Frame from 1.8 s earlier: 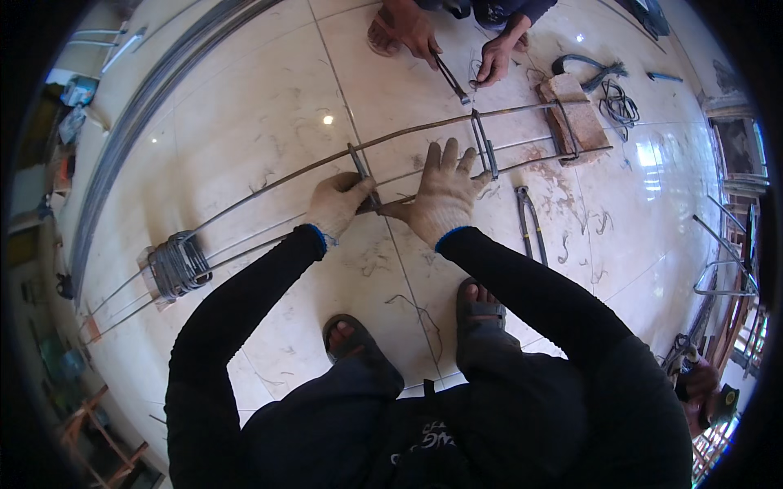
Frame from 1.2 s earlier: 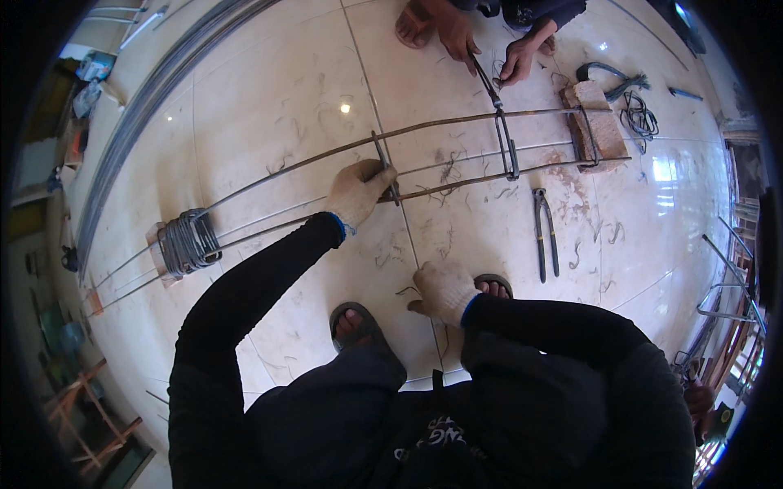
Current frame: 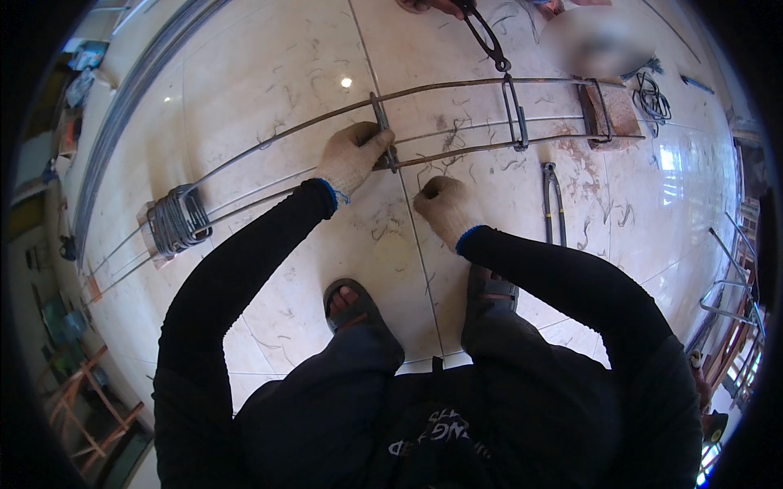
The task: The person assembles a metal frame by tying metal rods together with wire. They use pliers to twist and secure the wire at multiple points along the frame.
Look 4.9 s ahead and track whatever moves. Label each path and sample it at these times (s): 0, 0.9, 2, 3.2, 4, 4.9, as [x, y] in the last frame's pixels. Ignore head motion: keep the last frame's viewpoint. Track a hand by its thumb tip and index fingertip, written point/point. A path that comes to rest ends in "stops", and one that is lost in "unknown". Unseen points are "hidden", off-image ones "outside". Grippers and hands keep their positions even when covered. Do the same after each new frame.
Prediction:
short piece of thin tie wire: [423, 186] [413, 222] [420, 189] [401, 180] [386, 165] [394, 161]
left hand: [390, 133]/[388, 140] [399, 214]/[401, 209] [381, 188]/[381, 162] [391, 166]/[388, 158] [377, 171]/[386, 161] [381, 161]/[382, 156]
right hand: [418, 198]/[423, 202] [403, 250]/[407, 241] [414, 212]/[418, 227] [396, 203]/[405, 209] [380, 174]/[384, 184] [388, 171]/[396, 172]

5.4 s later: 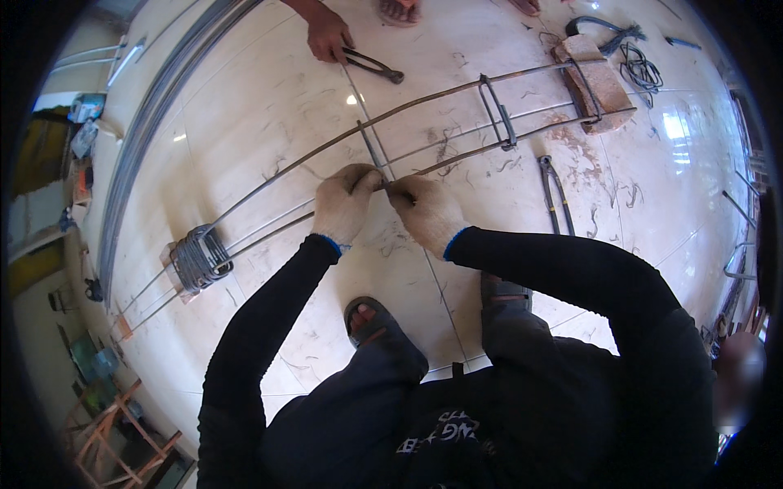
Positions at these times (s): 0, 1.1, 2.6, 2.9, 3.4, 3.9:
left hand: [371, 175]/[374, 173] [387, 176]/[377, 196] [386, 238]/[378, 214] [384, 217]/[369, 181] [388, 208]/[380, 200] [387, 203]/[384, 206]
right hand: [394, 196]/[392, 194] [405, 189]/[400, 176] [393, 194]/[392, 190] [394, 192]/[391, 188] [394, 192]/[392, 188] [395, 193]/[391, 178]

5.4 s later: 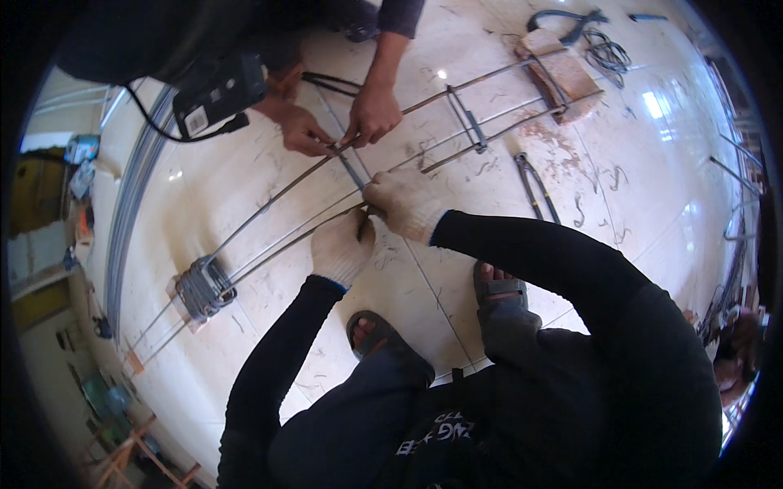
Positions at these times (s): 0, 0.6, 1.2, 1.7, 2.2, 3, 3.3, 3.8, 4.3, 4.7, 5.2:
left hand: [367, 223]/[360, 223] [368, 221]/[361, 222] [373, 221]/[366, 224] [372, 221]/[365, 220] [372, 222]/[369, 219] [379, 218]/[383, 206] [380, 215]/[380, 212] [376, 218]/[376, 215] [380, 219]/[376, 217] [372, 221]/[368, 219] [371, 214]/[368, 216]
right hand: [374, 209]/[373, 202] [400, 205]/[428, 138] [382, 200]/[422, 131] [380, 200]/[422, 131] [393, 192]/[416, 142] [371, 206]/[387, 198] [377, 197]/[384, 189] [388, 202]/[370, 188] [384, 210]/[379, 203] [390, 203]/[372, 199] [386, 216]/[388, 211]

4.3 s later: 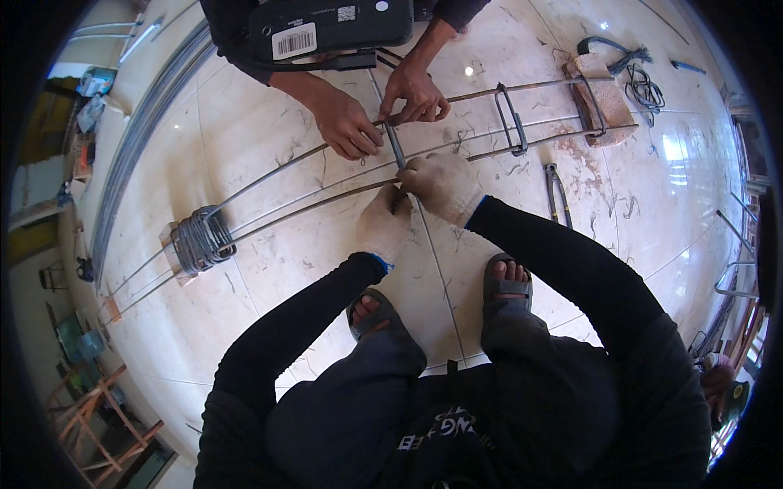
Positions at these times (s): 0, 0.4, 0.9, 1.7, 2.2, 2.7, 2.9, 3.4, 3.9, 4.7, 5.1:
left hand: [405, 198]/[399, 196] [398, 198]/[392, 196] [400, 191]/[393, 193] [392, 182]/[398, 195] [372, 197]/[381, 195] [401, 194]/[398, 209] [395, 193]/[397, 208] [384, 191]/[384, 198] [389, 154]/[383, 184] [382, 190]/[388, 194] [391, 175]/[390, 190]
right hand: [410, 189]/[406, 182] [420, 183]/[402, 176] [413, 195]/[415, 192] [411, 189]/[416, 195] [395, 177]/[391, 188] [411, 178]/[415, 186] [411, 171]/[413, 174] [420, 172]/[425, 182] [408, 205]/[411, 214] [415, 177]/[419, 176] [401, 194]/[403, 203]

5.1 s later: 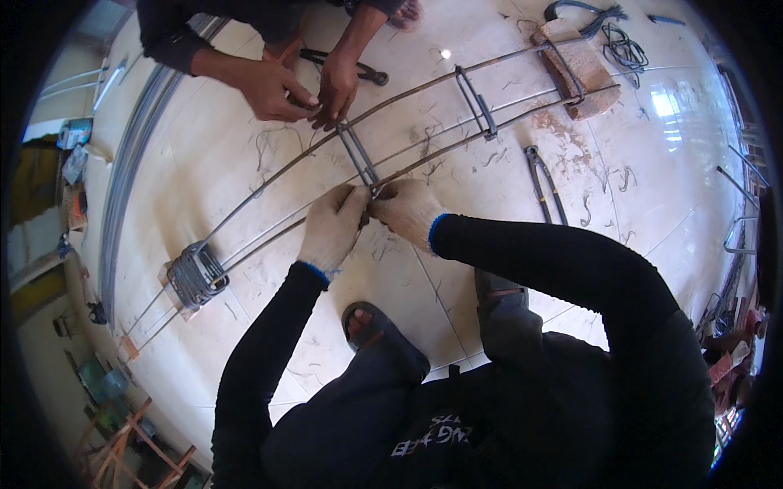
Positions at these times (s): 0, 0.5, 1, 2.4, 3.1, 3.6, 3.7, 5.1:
black pincer pliers with yellow-marked handles: [542, 182] [539, 181] [518, 217] [351, 261] [360, 249] [402, 232] [405, 230] [408, 220]
short piece of thin tie wire: [372, 196] [372, 190] [375, 190] [382, 187] [381, 188] [404, 185] [407, 182] [394, 181]
left hand: [358, 188]/[361, 202] [354, 192]/[375, 198] [381, 203]/[378, 200] [369, 199]/[374, 195] [379, 194]/[414, 180] [405, 186]/[438, 198] [407, 185]/[440, 197] [443, 198]/[472, 221]
right hand: [372, 205]/[378, 213] [535, 196]/[547, 182] [518, 221]/[517, 214] [401, 227]/[409, 232] [413, 197]/[409, 220] [444, 255]/[462, 234] [450, 255]/[467, 232] [447, 282]/[457, 257]

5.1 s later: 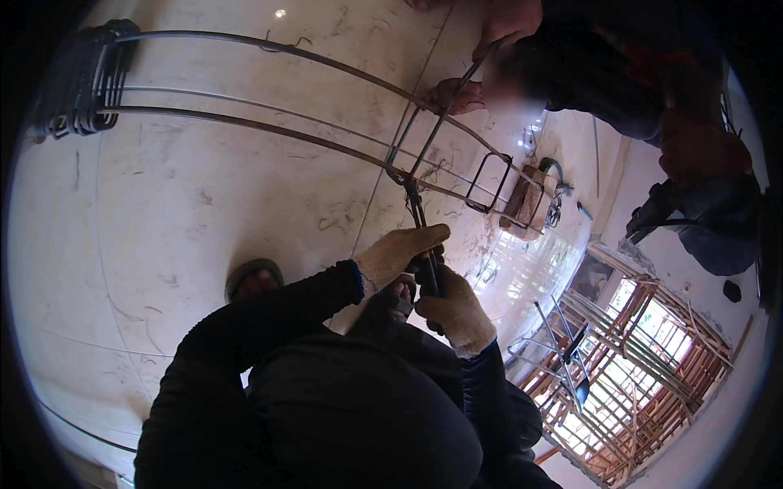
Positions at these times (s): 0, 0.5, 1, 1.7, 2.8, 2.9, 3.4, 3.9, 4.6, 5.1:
black pincer pliers with yellow-marked handles: [422, 232] [429, 236] [419, 234] [415, 238] [391, 244] [395, 246] [444, 285] [408, 286] hidden hidden
short piece of thin tie wire: [409, 181] [408, 183] [406, 181] [409, 184] [402, 198] [405, 198] [399, 257] [371, 267] [334, 280] [334, 280]
left hand: [437, 228]/[432, 254] [425, 222]/[427, 225] [442, 222]/[443, 241] [402, 200]/[439, 220] [407, 240]/[414, 249] [402, 241]/[408, 251] [381, 262]/[379, 258] [316, 282]/[315, 277] [363, 175]/[377, 149] [361, 167]/[378, 150]
right hand: [410, 297]/[412, 276] [427, 271]/[417, 288] [411, 292]/[445, 268] [399, 279]/[407, 285] [381, 302]/[367, 290] [387, 298]/[374, 285] [460, 331]/[448, 310] [425, 317]/[413, 302] [380, 184]/[390, 164] [381, 178]/[383, 164]

